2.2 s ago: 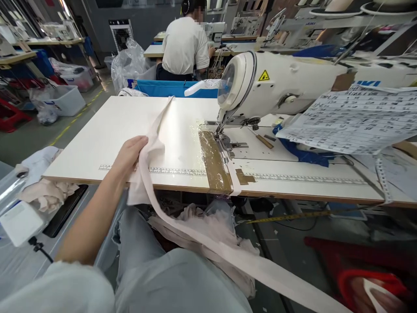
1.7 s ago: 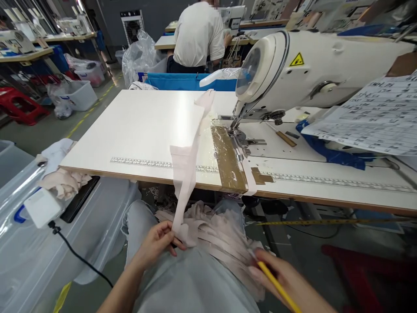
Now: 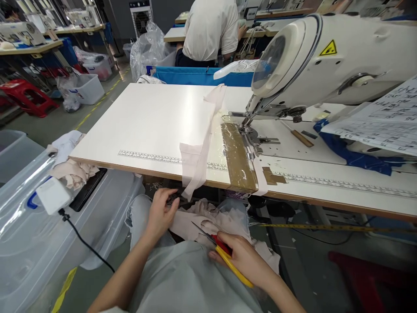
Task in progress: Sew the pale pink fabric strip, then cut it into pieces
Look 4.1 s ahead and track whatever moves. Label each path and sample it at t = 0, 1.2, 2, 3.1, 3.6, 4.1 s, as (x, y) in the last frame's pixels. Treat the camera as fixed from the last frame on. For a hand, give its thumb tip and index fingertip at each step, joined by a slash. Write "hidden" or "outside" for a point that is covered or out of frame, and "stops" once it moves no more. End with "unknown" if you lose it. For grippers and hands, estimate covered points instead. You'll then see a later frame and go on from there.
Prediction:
scissors with yellow and red handles: (220, 247) (218, 242) (211, 241) (287, 260) (283, 265) (279, 270)
long pale pink fabric strip: (197, 156) (139, 160) (139, 159) (143, 156) (151, 163) (175, 161)
left hand: (178, 200)/(178, 193) (186, 224)/(183, 232) (183, 220)/(181, 231) (150, 144)/(145, 143) (146, 160)/(153, 162) (176, 221)/(174, 232)
right hand: (208, 249)/(227, 252) (202, 246)/(220, 247) (198, 245)/(217, 244) (259, 245)/(256, 245) unknown

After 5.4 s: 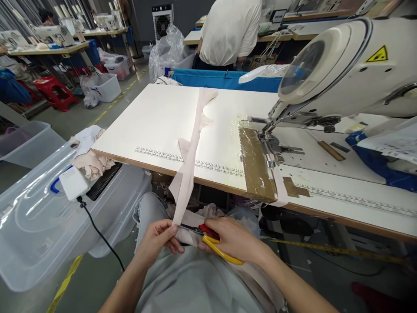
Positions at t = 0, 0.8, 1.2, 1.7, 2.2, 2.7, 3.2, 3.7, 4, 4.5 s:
scissors with yellow and red handles: (208, 237) (205, 235) (206, 235) (206, 237) (225, 244) (252, 249) (236, 252) (223, 246) (220, 244) (215, 242)
long pale pink fabric strip: (188, 162) (187, 161) (188, 159) (189, 158) (189, 154) (155, 153) (167, 155) (175, 156) stops
left hand: (180, 225)/(181, 233) (179, 225)/(180, 232) (180, 224)/(180, 234) (184, 225)/(182, 235) (175, 200)/(174, 193) (154, 215)/(150, 215) (197, 226)/(192, 235) (194, 222)/(191, 232) stops
right hand: (199, 243)/(217, 240) (197, 240)/(209, 236) (196, 240)/(210, 238) (197, 243)/(212, 241) (209, 243)/(225, 247) (235, 246)/(249, 256) (220, 250)/(234, 256) (208, 251)/(228, 250) (206, 248)/(225, 251) (204, 244)/(223, 246)

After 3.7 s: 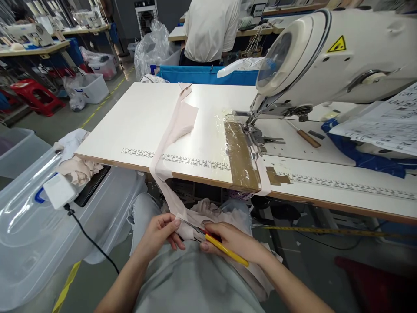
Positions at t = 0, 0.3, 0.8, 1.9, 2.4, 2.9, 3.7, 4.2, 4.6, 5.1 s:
scissors with yellow and red handles: (212, 239) (210, 238) (206, 236) hidden hidden hidden (203, 244) (199, 242) (212, 248) (233, 247)
long pale pink fabric strip: (161, 155) (160, 154) (161, 154) (178, 149) (182, 155) (179, 162) (177, 161) (176, 161) (177, 152) (161, 152)
left hand: (183, 219)/(182, 229) (182, 219)/(181, 228) (182, 220)/(180, 231) (187, 101)/(182, 101) (174, 183)/(176, 184) (177, 232)/(177, 238) (175, 233)/(177, 241) (174, 233)/(176, 242) (164, 209)/(164, 201) (148, 206)/(150, 209)

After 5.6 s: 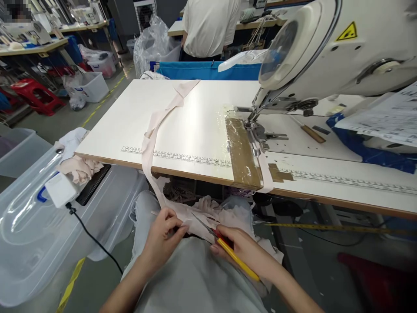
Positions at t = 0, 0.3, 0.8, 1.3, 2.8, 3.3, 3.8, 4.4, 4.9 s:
scissors with yellow and red handles: (223, 243) (218, 239) (213, 234) (209, 236) (242, 255) (261, 262) (279, 269) (210, 237) (205, 236)
long pale pink fabric strip: (149, 148) (151, 148) (152, 148) (152, 149) (154, 149) (159, 152) (176, 155) stops
left hand: (187, 226)/(186, 233) (187, 224)/(184, 234) (182, 221)/(181, 228) (181, 221)/(182, 229) (167, 118)/(168, 114) (163, 129)/(165, 136) (174, 221)/(176, 226) (177, 223)/(179, 230) (176, 223)/(178, 231)
right hand: (208, 244)/(222, 246) (204, 242)/(218, 242) (202, 240)/(219, 238) (198, 242)/(215, 239) (230, 246)/(237, 258) unknown

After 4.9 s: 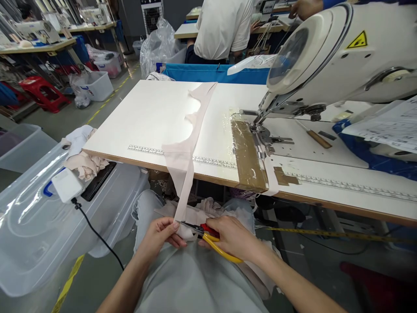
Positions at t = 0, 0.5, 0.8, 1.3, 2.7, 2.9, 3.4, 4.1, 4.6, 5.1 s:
scissors with yellow and red handles: (208, 237) (206, 234) (220, 246) (218, 237) (217, 237) (215, 237) (229, 239) (236, 241) (224, 240) (220, 237)
long pale pink fabric strip: (184, 155) (186, 148) (186, 148) (185, 156) (190, 158) (190, 158) (189, 156) (152, 146) (161, 147) (160, 147)
left hand: (181, 222)/(182, 230) (177, 218)/(179, 220) (173, 193)/(173, 183) (187, 209)/(183, 223) (190, 211)/(186, 227) (190, 211)/(186, 227) (185, 208)/(181, 217) (183, 230)/(186, 228) (196, 215)/(194, 223) (194, 213)/(190, 222)
right hand: (198, 239)/(218, 240) (199, 237)/(216, 240) (211, 245)/(230, 251) (229, 237)/(224, 237) (217, 232)/(222, 234) (219, 232)/(220, 233) (219, 231)/(233, 241) (221, 233)/(237, 242) (212, 243)/(227, 245) (207, 239)/(225, 243)

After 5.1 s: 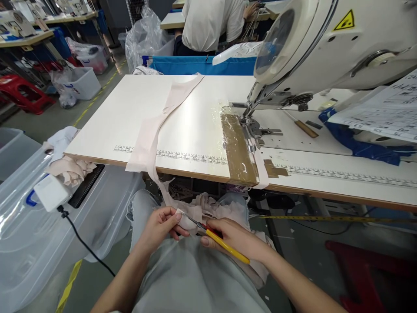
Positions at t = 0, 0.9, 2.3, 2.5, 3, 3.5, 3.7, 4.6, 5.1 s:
scissors with yellow and red handles: (212, 234) (214, 228) (273, 263) (218, 243) (204, 233) (200, 232) (202, 231) (228, 238) (214, 236)
long pale pink fabric strip: (147, 146) (148, 145) (178, 151) (178, 153) (178, 151) (177, 150) (179, 143) (128, 147) (137, 148)
left hand: (185, 213)/(183, 221) (189, 216)/(186, 221) (179, 223)/(178, 229) (177, 223)/(178, 230) (175, 221)/(177, 228) (177, 222)/(177, 231) (173, 217)/(174, 224) (169, 222)/(172, 219) (182, 219)/(182, 225)
right hand: (200, 238)/(218, 239) (198, 230)/(213, 230) (241, 257)/(251, 265) (206, 249)/(225, 249) (194, 239)/(213, 235) (193, 237)/(207, 234) (196, 233)/(212, 235) (214, 236)/(232, 242) (200, 240)/(217, 240)

